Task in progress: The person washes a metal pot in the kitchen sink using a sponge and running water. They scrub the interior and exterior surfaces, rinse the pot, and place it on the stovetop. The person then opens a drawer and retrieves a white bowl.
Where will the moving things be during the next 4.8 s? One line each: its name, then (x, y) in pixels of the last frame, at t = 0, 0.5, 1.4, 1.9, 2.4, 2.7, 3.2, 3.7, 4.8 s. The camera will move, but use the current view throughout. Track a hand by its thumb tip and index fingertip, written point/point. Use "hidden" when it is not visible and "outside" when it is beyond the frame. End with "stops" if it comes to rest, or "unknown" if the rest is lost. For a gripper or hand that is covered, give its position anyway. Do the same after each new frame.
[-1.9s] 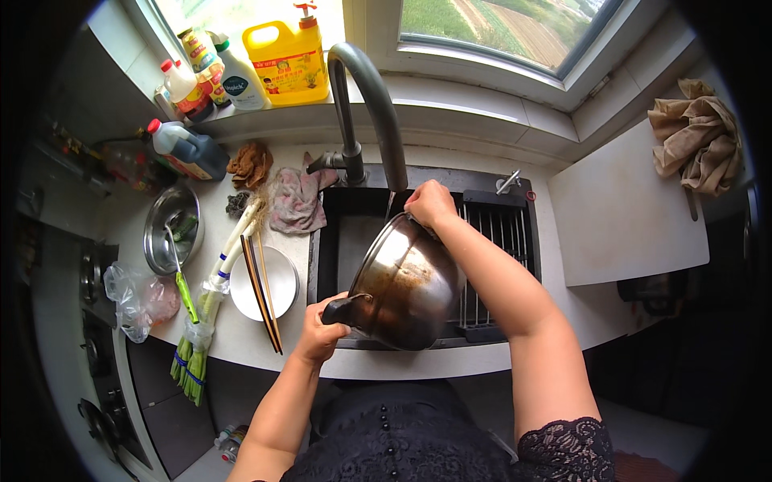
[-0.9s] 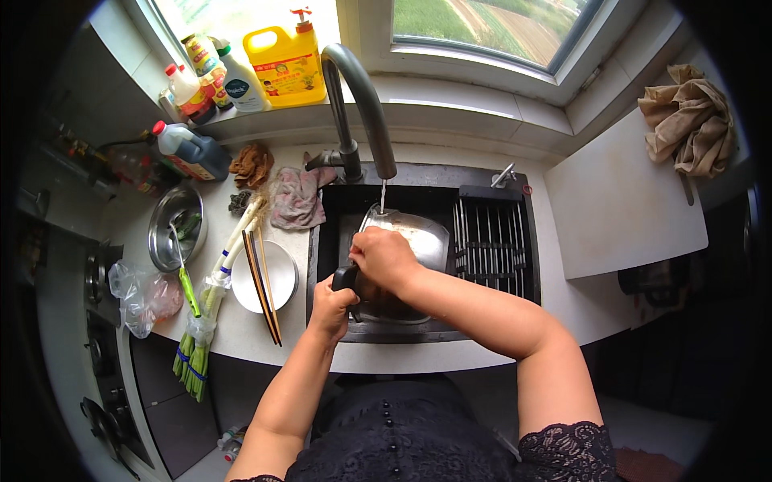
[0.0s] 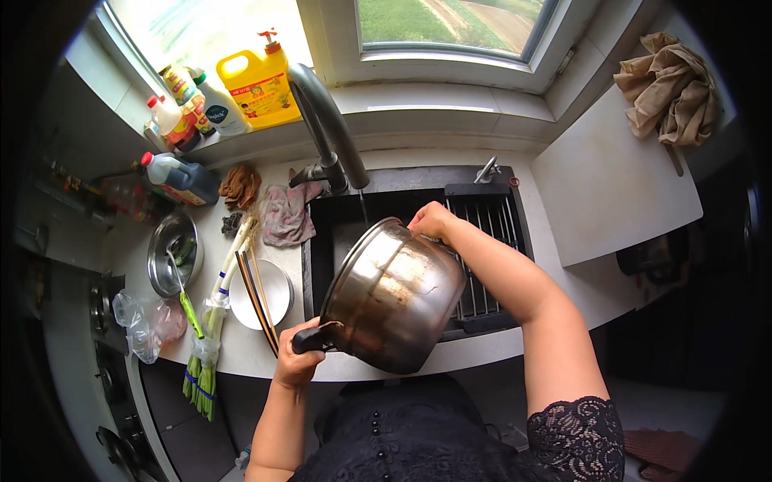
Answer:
steel pot with black handles: (393, 296) (385, 276) (382, 259) (391, 268) (394, 265) (398, 263) (394, 271) (377, 257) (362, 301)
grey scouring sponge cloth: hidden (382, 203) (354, 255) (368, 243) (380, 239) (366, 216) (378, 229) (425, 201) (379, 215)
left hand: (321, 358)/(330, 319) (321, 345)/(325, 304) (352, 273)/(349, 262) (359, 249)/(361, 244) (361, 200)/(374, 214) (344, 195)/(384, 212) (337, 218)/(390, 227) (417, 333)/(395, 298) (380, 365)/(377, 364)
right hand: (405, 231)/(411, 230) (387, 203)/(384, 197) (367, 262)/(363, 257) (373, 240)/(373, 231) (387, 236)/(383, 229) (370, 222)/(373, 209) (375, 251)/(392, 238) (413, 211)/(417, 211) (381, 199)/(383, 216)

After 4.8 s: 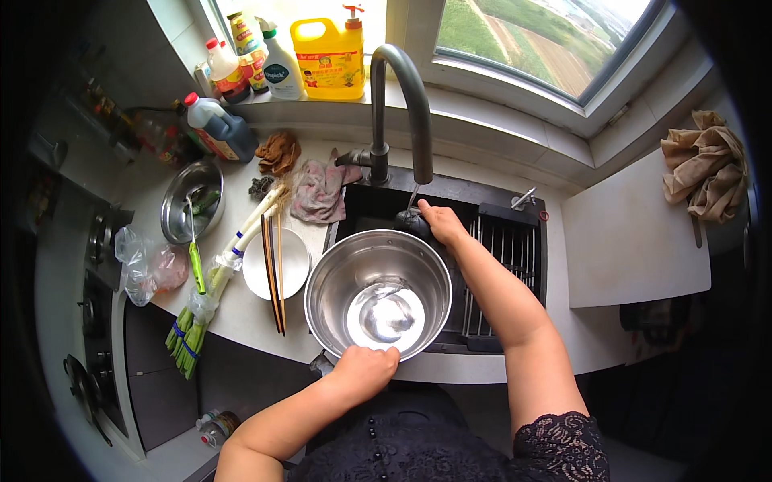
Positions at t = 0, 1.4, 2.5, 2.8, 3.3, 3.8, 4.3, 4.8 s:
grey scouring sponge cloth: (413, 216) (387, 215) (394, 220) (406, 215) (405, 216) (412, 219) (424, 224) (428, 225)
left hand: (385, 363)/(381, 361) (406, 366)/(403, 360) (402, 367)/(401, 361) (400, 370)/(400, 363) (402, 372)/(401, 366) (403, 372)/(400, 367) (398, 375)/(397, 370) (389, 378)/(385, 364)
right hand: (419, 201)/(416, 218) (387, 222)/(385, 215) (394, 226)/(398, 216) (399, 213)/(400, 216) (400, 213)/(399, 211) (407, 213)/(407, 221) (419, 211)/(415, 224) (425, 228)/(419, 217)

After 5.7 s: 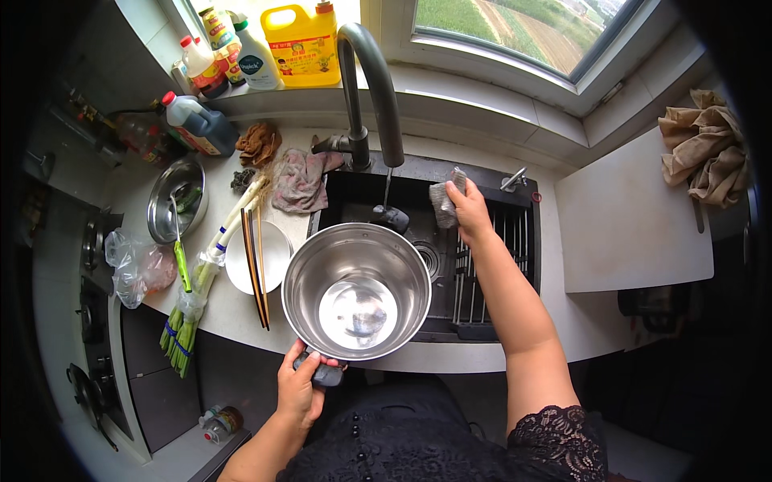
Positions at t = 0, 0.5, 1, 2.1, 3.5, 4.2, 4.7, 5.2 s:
steel pot with black handles: (357, 292) (357, 287) (363, 288) (373, 291) (376, 281) stops
grey scouring sponge cloth: (445, 201) (403, 210) (408, 211) (374, 329) hidden (333, 255) (345, 246) (354, 231)
left hand: (318, 351)/(316, 335) (318, 344)/(320, 328) (316, 338)/(321, 321) (322, 329)/(326, 310) (329, 319)/(329, 298) (329, 323)/(332, 300) (330, 323)/(335, 302) (332, 312)/(338, 297)
right hand: (448, 182)/(444, 181) (401, 205)/(407, 213) (402, 206)/(404, 209) (380, 337)/(376, 334) (368, 333)/(361, 332) (331, 262)/(331, 254) (339, 240)/(349, 239) (357, 230)/(364, 219)

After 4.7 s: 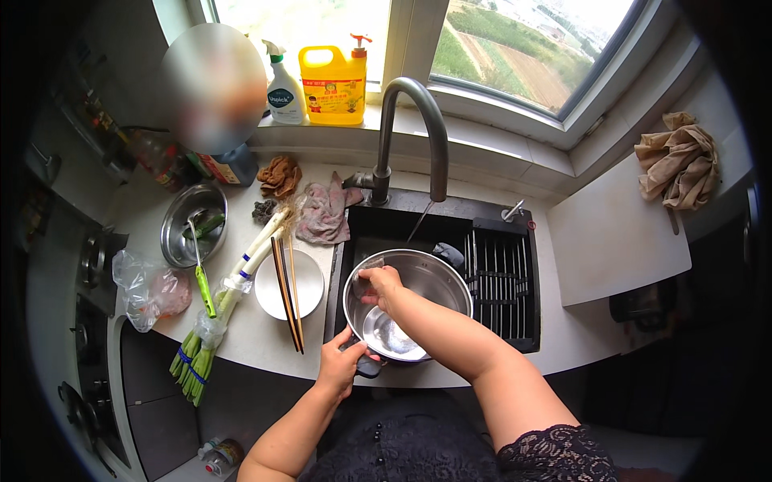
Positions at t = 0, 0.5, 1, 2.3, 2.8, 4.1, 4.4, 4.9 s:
grey scouring sponge cloth: (367, 275) (372, 261) (408, 253) (351, 289) (434, 264) (429, 259) (408, 321) (411, 336)
left hand: (368, 342)/(369, 324) (367, 332)/(371, 319) (366, 325)/(371, 312) (364, 330)/(368, 316) (366, 337)/(366, 316) (380, 330)/(376, 312) (383, 335)/(378, 315) (384, 337)/(376, 315)
right hand: (362, 270)/(369, 269) (376, 260)/(381, 251) (419, 260)/(417, 252) (353, 298)/(351, 289) (442, 297)/(441, 290) (439, 285)/(439, 282) (414, 303)/(412, 301) (432, 341)/(424, 341)

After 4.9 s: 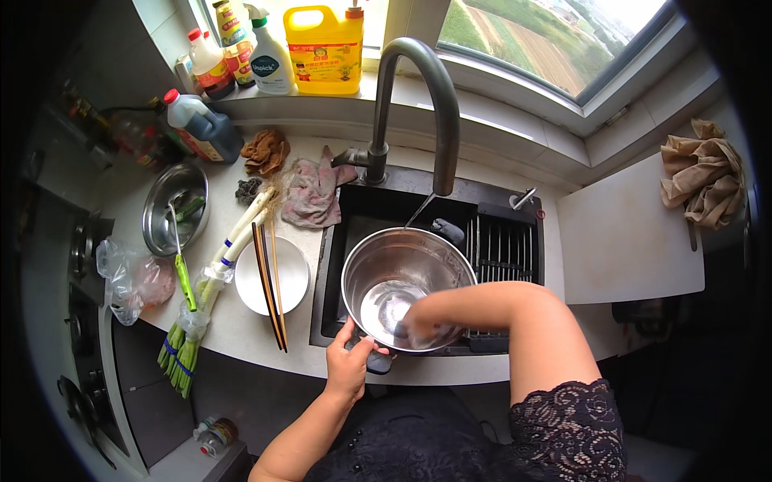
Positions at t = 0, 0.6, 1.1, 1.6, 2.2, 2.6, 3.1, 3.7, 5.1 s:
grey scouring sponge cloth: (404, 328) (401, 276) (399, 230) (365, 240) (377, 322) (462, 297) (442, 313) (424, 327) (405, 237)
left hand: (374, 338)/(366, 311) (373, 341)/(367, 315) (370, 340)/(369, 317) (372, 334)/(373, 316) (351, 299)/(368, 311) (367, 322)/(371, 305) (368, 332)/(362, 310) (371, 340)/(363, 312) (374, 341)/(369, 316)
right hand: (426, 334)/(418, 333) (379, 337)/(373, 335) (387, 239)/(399, 237) (362, 236)/(369, 240) (389, 336)/(386, 323) (474, 312)/(466, 306) (465, 312)/(461, 306) (432, 330)/(429, 323) (401, 261)/(399, 251)

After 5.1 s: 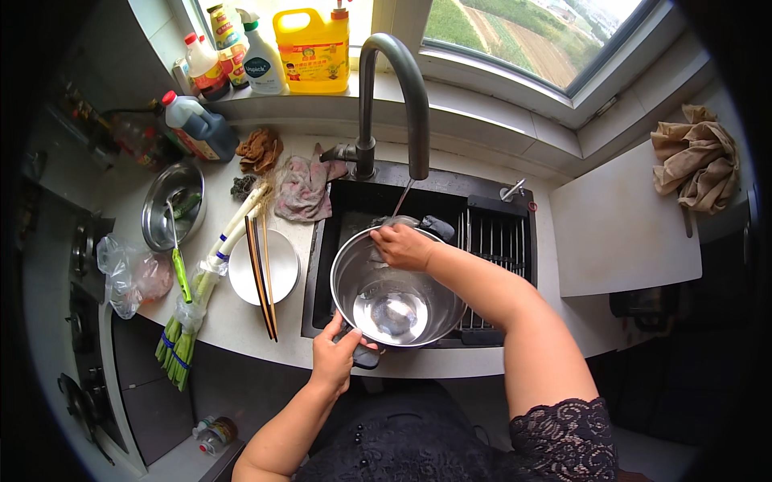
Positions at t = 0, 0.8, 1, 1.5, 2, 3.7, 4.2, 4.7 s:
steel pot with black handles: (398, 286) (396, 286) (401, 286) (394, 293) (364, 233) (413, 265) (393, 253) (395, 265)
grey scouring sponge cloth: (393, 229) (417, 308) (402, 320) (448, 292) (417, 265) (411, 194) (403, 215) (423, 218)
left hand: (360, 330)/(357, 305) (363, 328)/(345, 301) (359, 322)/(335, 296) (348, 302)/(328, 288) (375, 305)/(345, 252) (365, 258)/(365, 246) (412, 264)/(397, 249) (433, 276)/(428, 249)
right hand: (389, 253)/(388, 243) (426, 309)/(424, 307) (413, 333)/(407, 336) (448, 314)/(446, 291) (421, 291)/(413, 278) (416, 193)/(409, 195) (410, 220)/(402, 214) (423, 227)/(430, 210)

